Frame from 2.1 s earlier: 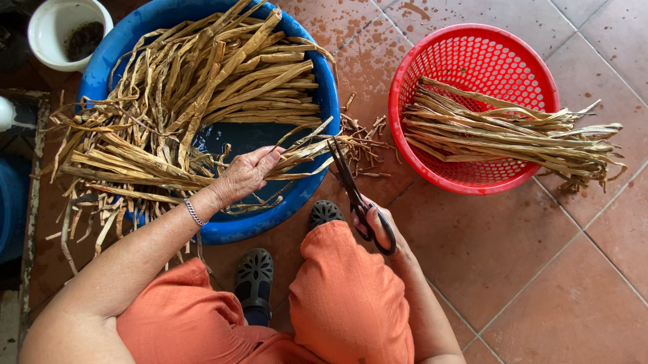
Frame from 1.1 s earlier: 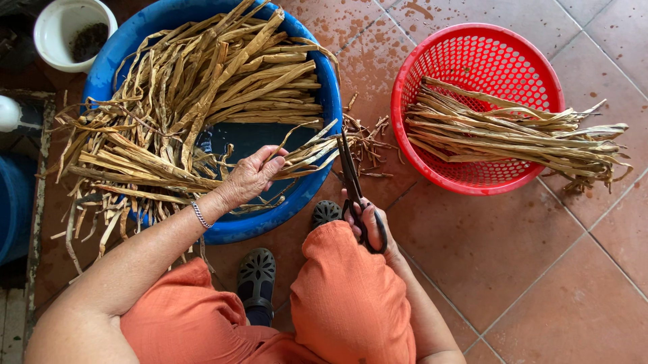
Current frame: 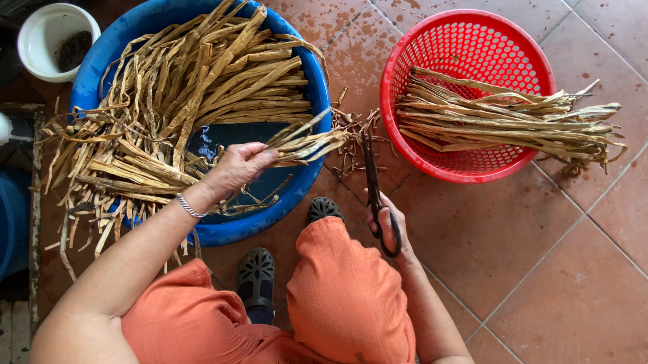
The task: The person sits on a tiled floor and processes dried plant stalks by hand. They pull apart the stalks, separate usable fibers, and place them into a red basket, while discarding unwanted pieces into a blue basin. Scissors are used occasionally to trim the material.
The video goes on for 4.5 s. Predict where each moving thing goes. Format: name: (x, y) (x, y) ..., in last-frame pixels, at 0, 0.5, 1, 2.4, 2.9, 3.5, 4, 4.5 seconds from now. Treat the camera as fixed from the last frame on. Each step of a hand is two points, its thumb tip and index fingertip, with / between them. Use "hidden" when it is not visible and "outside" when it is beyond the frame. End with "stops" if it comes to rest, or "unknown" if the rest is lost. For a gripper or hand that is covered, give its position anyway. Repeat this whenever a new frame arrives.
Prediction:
black scissors: (376, 202) (355, 198) (368, 211) (362, 186) (359, 207) (353, 192) (370, 201) (346, 191)
bundle of dried stalks: (221, 174) (209, 171) (208, 171) (204, 166) (189, 165) stops
left hand: (275, 155)/(278, 161) (257, 149)/(252, 156) (252, 146)/(255, 154) (241, 142)/(246, 151) (223, 137)/(219, 147) (226, 145)/(225, 148) stops
right hand: (382, 207)/(368, 190) (368, 197)/(346, 199) (384, 218)/(363, 210) (363, 192)/(351, 188) (374, 212)/(348, 206) (367, 190)/(343, 186) (379, 203)/(359, 200) (360, 187)/(332, 191)

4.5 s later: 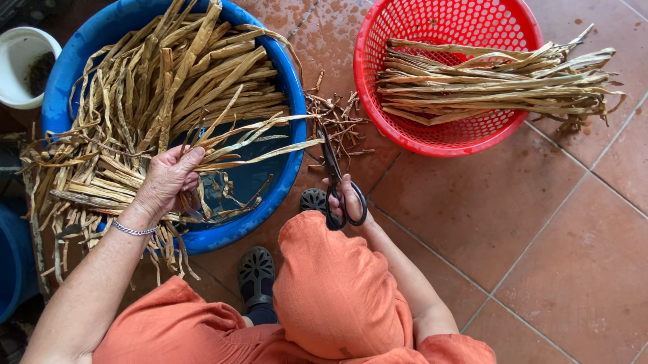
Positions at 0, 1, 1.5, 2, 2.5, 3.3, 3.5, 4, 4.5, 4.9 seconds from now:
bundle of dried stalks: (172, 175) (231, 139) (423, 70) (512, 80) (510, 80) hidden hidden hidden hidden hidden
small bunch of wet stalks: hidden hidden hidden hidden hidden (237, 164) (249, 153) (282, 143) (316, 128) (308, 161)
left hand: (201, 151)/(203, 155) (224, 127)/(244, 121) (215, 142)/(207, 108) (206, 162)/(200, 140) (243, 183)/(242, 172) (268, 135)/(270, 131) (287, 121)/(288, 129) (317, 107)/(311, 113) (308, 136)/(304, 142) (291, 172)/(289, 180)
right hand: (350, 174)/(323, 182) (248, 200)/(249, 155) (426, 58)/(420, 55) (543, 63)/(543, 63) (554, 80)/(575, 105) (266, 117)/(261, 115) (283, 99)/(274, 108) (321, 39)/(319, 38) (346, 24)/(339, 19) (389, 11)/(381, 5)

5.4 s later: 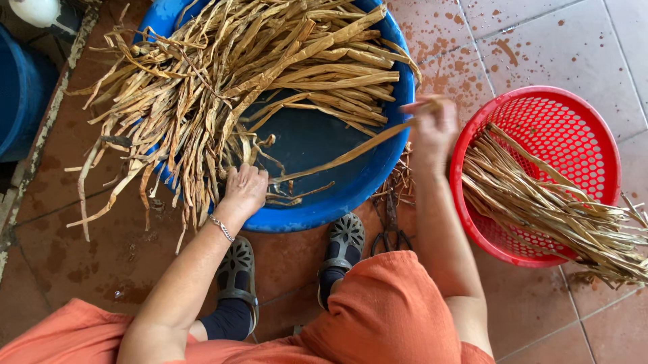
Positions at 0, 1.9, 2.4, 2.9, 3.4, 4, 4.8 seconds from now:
small bunch of wet stalks: (339, 162) (335, 184) (338, 187) (337, 187) (334, 189) (343, 181) (332, 120)
thin dried stalk: hidden hidden hidden hidden (339, 127) (339, 152) (317, 148)
right hand: (424, 106)/(424, 103) (348, 153)/(351, 153) (351, 153)/(353, 153) (350, 154)/(352, 152) (353, 161)/(345, 154) (358, 131)/(351, 124) (418, 102)/(406, 105)

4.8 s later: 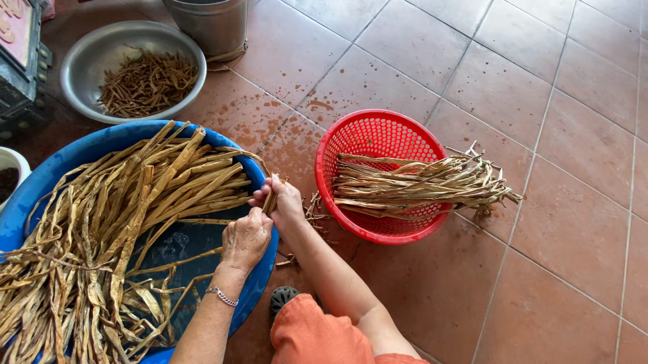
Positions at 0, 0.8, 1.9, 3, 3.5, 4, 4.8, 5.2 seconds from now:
small bunch of wet stalks: (218, 221) (253, 214) (266, 303) (277, 261) (273, 257) (239, 274) (237, 247) (204, 249)
thin dried stalk: (218, 251) (266, 251) hidden hidden hidden hidden hidden hidden
thin dried stalk: hidden hidden (230, 242) (260, 256) (236, 266) hidden hidden hidden
thick dried stalk: hidden hidden hidden hidden hidden hidden (183, 233) (222, 238)
left hand: (266, 216)/(259, 221) (257, 261)/(254, 268) (245, 224)/(247, 226) (256, 262)/(253, 270) (217, 291)/(213, 300) (189, 296)/(189, 286) (215, 230)/(204, 214) (257, 204)/(254, 208)
right hand: (274, 170)/(266, 178) (312, 145)/(308, 145) (274, 213)/(269, 212) (309, 156)/(304, 161) (313, 148)/(308, 151) (233, 210)/(230, 210) (249, 195)/(249, 199) (266, 186)/(257, 190)

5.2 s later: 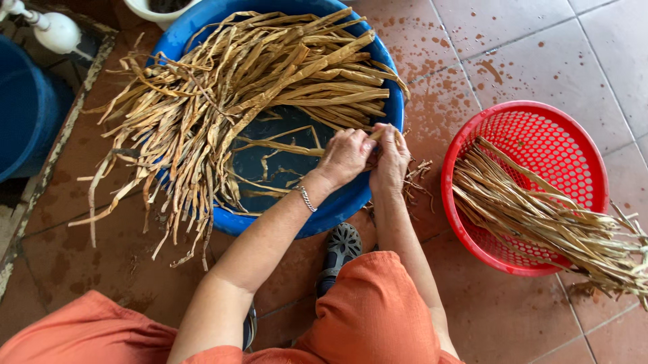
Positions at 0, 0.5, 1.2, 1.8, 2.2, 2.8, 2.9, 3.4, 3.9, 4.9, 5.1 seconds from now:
small bunch of wet stalks: (304, 152) (303, 170) (360, 144) (357, 154) (355, 167) (315, 197) (319, 196) (341, 151) (344, 153) (338, 150) (338, 151)
thick dried stalk: (324, 152) (342, 171) (348, 182) (311, 171) (302, 166) (292, 157) (297, 165) (292, 164) (298, 171) (314, 182) (314, 177)
left hand: (373, 140)/(366, 141) (377, 167)/(370, 166) (364, 174)/(359, 176) (297, 180)/(299, 183) (300, 171)/(298, 164) (274, 150)/(276, 144) (284, 166)/(283, 167) (286, 164)/(285, 157) (290, 169)/(291, 171) (317, 183)/(318, 173) (314, 175)/(313, 173)
right hand: (391, 128)/(380, 127) (417, 119)/(406, 125) (443, 89)/(429, 92) (413, 102)/(399, 108) (410, 121)/(404, 114) (326, 175)/(322, 172) (331, 167)/(329, 164) (320, 178)/(318, 173) (318, 179)/(316, 171) (322, 179)/(320, 175) (321, 179)/(320, 179)

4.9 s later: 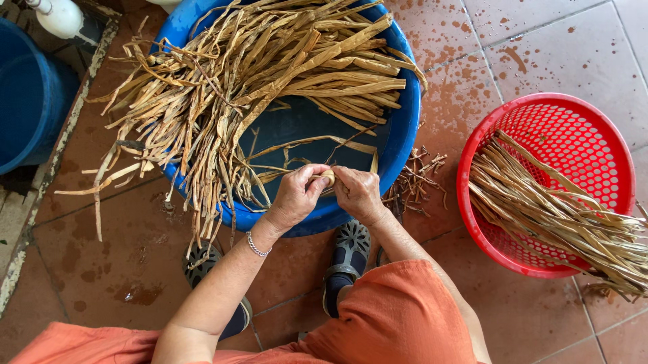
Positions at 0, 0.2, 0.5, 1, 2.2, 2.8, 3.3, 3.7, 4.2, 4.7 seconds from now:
small bunch of wet stalks: (349, 145) (349, 145) (347, 181) (370, 166) (321, 196) (333, 195) (335, 189) (343, 180) (330, 188) (325, 191)
thick dried stalk: (324, 177) (324, 172) (304, 142) (345, 159) hidden hidden hidden hidden hidden hidden
broad dried stalk: hidden hidden hidden hidden (280, 77) (297, 161) (325, 146) (329, 138) (312, 147) (314, 137)
left hand: (327, 178)/(328, 168) (324, 169)/(323, 167) (303, 146)/(307, 140) (306, 172)/(311, 174) (287, 89)/(282, 69) (288, 173)/(283, 160) (341, 134)/(339, 132) (343, 127)/(344, 125) (304, 150)/(312, 126) (302, 131)/(305, 122)
right hand: (333, 174)/(331, 170) (331, 174)/(330, 174) (377, 131)/(377, 118) (450, 120)/(443, 118) (329, 142)/(326, 134) (355, 136)/(348, 134) (357, 128)/(349, 124) (374, 122)/(371, 107) (349, 154)/(339, 137) (331, 162)/(332, 152)

